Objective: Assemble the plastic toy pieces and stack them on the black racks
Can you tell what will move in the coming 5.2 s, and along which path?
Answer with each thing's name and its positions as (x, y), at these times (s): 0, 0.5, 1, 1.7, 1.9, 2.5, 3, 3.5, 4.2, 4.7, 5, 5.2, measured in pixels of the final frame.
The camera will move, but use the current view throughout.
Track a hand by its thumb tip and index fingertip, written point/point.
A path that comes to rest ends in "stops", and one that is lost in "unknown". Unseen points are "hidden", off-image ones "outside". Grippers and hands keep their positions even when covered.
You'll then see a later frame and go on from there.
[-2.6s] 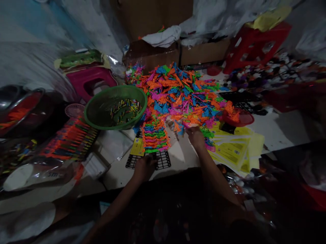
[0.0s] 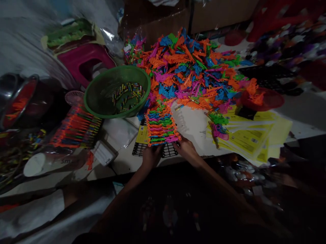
orange toy gun: hidden hidden (188, 105) (188, 105) (188, 109) (188, 145) (167, 148) (158, 142) (160, 142) (162, 141) (163, 140) (164, 139)
orange toy gun: hidden hidden hidden (207, 105) (207, 105) (207, 105) (205, 112) (193, 123) (176, 140) (177, 139) stops
left hand: (160, 146)/(158, 147) (160, 146)/(159, 150) (160, 146)/(159, 150) (162, 149)/(160, 148) (162, 152)/(159, 147) (178, 162)/(179, 154) (166, 153)/(167, 149) (160, 144)/(160, 145) (162, 143)/(162, 142) (163, 142)/(165, 140) stops

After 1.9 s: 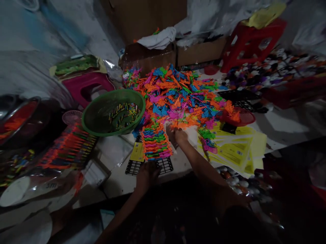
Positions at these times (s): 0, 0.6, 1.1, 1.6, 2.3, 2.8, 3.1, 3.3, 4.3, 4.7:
orange toy gun: (178, 125) (180, 159) (161, 163) (152, 158) (154, 157) (156, 156) stops
orange toy gun: (192, 121) (192, 121) (194, 127) (184, 138) (169, 154) (171, 154) (171, 153) (172, 152) (169, 153) (169, 153)
orange toy gun: hidden (177, 143) (177, 143) (177, 143) (177, 143) (177, 143) (177, 143) (177, 143) (174, 166) (151, 165)
left hand: (157, 168)/(153, 163) (171, 177)/(173, 169) (160, 168)/(161, 164) (155, 160)/(154, 160) (157, 158)/(156, 157) (158, 158)/(159, 155) (159, 156)/(159, 158) (159, 157)/(159, 158) (175, 170)/(180, 169) (153, 169)/(152, 167)
right hand: (173, 133)/(174, 131) (180, 169)/(178, 167) (187, 130)/(192, 132) unknown

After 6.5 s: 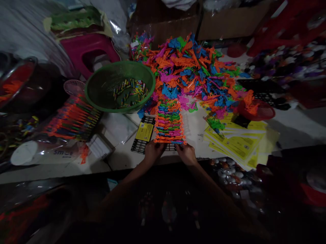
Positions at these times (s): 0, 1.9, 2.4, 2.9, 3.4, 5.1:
pink toy gun: hidden hidden hidden (166, 153) (154, 147) (161, 143)
green toy gun: hidden hidden hidden hidden (198, 147) (180, 143)
right hand: (177, 144)/(176, 144) (211, 108)/(211, 112) unknown

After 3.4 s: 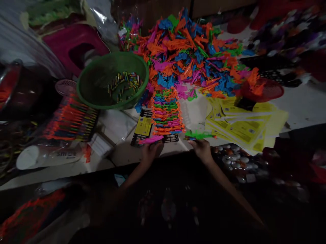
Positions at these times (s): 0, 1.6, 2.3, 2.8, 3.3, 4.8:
pink toy gun: (152, 140) (160, 135) (161, 135) (160, 136) (163, 135) (163, 135)
green toy gun: (198, 136) (180, 133) (177, 133) stops
orange toy gun: hidden hidden hidden (222, 93) (209, 100) (205, 113)
left hand: (159, 143)/(157, 141) (163, 138)/(161, 136) (164, 138)/(161, 136) (162, 139)/(161, 140) (149, 139)/(148, 132) (126, 74)/(127, 75)
right hand: (188, 139)/(186, 138) (176, 136)/(177, 135) (177, 136)/(176, 130) (182, 131)/(180, 131) (204, 109)/(201, 105) (188, 126)/(182, 117)

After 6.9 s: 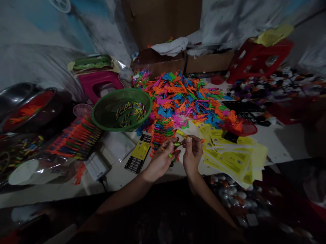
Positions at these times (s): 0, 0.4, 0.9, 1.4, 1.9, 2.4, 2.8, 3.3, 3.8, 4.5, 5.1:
handful of small batteries: (171, 149) (174, 155) (165, 154) (172, 160) (170, 156) (173, 155) (164, 151) (165, 149) (165, 155) (168, 158) (165, 148)
pink toy gun: (179, 121) (179, 121) (179, 121) (179, 121) (179, 121) (182, 126) (189, 139) (189, 139) (189, 139) (183, 138) (183, 140)
green toy gun: (185, 125) (185, 125) (185, 125) (185, 125) (191, 126) (196, 127) (199, 128) (181, 140) (181, 143) (209, 140) (209, 140)
left hand: (174, 142)/(176, 141) (177, 149)/(183, 146) (170, 146)/(175, 148) (177, 155)/(180, 155) (179, 163)/(177, 158) (181, 160)/(180, 155) (172, 151)/(170, 149) (174, 150)/(172, 146) (175, 153)/(173, 147) (177, 156)/(176, 152) (176, 149)/(171, 141)
right hand: (188, 138)/(187, 138) (184, 140)/(185, 139) (186, 141)/(185, 140) (181, 159)/(178, 156) (182, 125)/(189, 124) unknown

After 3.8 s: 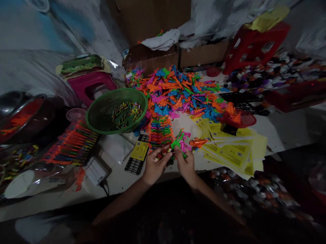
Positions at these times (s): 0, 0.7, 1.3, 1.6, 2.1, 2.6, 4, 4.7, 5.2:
handful of small batteries: (162, 155) (166, 157) (162, 148) (161, 150) (168, 155) (158, 149) (149, 151) (157, 156) (151, 151)
pink toy gun: (185, 142) (180, 135) (179, 139) (177, 142) (179, 141) (199, 136) stops
green toy gun: (178, 141) (208, 134) stops
orange toy gun: hidden hidden hidden hidden hidden (198, 116) (165, 147) (191, 133) (203, 141)
left hand: (172, 152)/(170, 146) (174, 155)/(174, 150) (173, 148)/(168, 139) (171, 149)/(168, 140) (171, 154)/(172, 143) (166, 147)/(166, 147) (160, 149)/(160, 142) (168, 153)/(166, 146) (153, 141)/(155, 145)
right hand: (175, 147)/(172, 154) (180, 137)/(180, 133) (182, 138)/(182, 145) (180, 140)/(178, 146) (183, 138)/(177, 141) (203, 119)/(201, 112) (167, 148)/(168, 155) (201, 130)/(200, 139) (217, 111)/(219, 107)

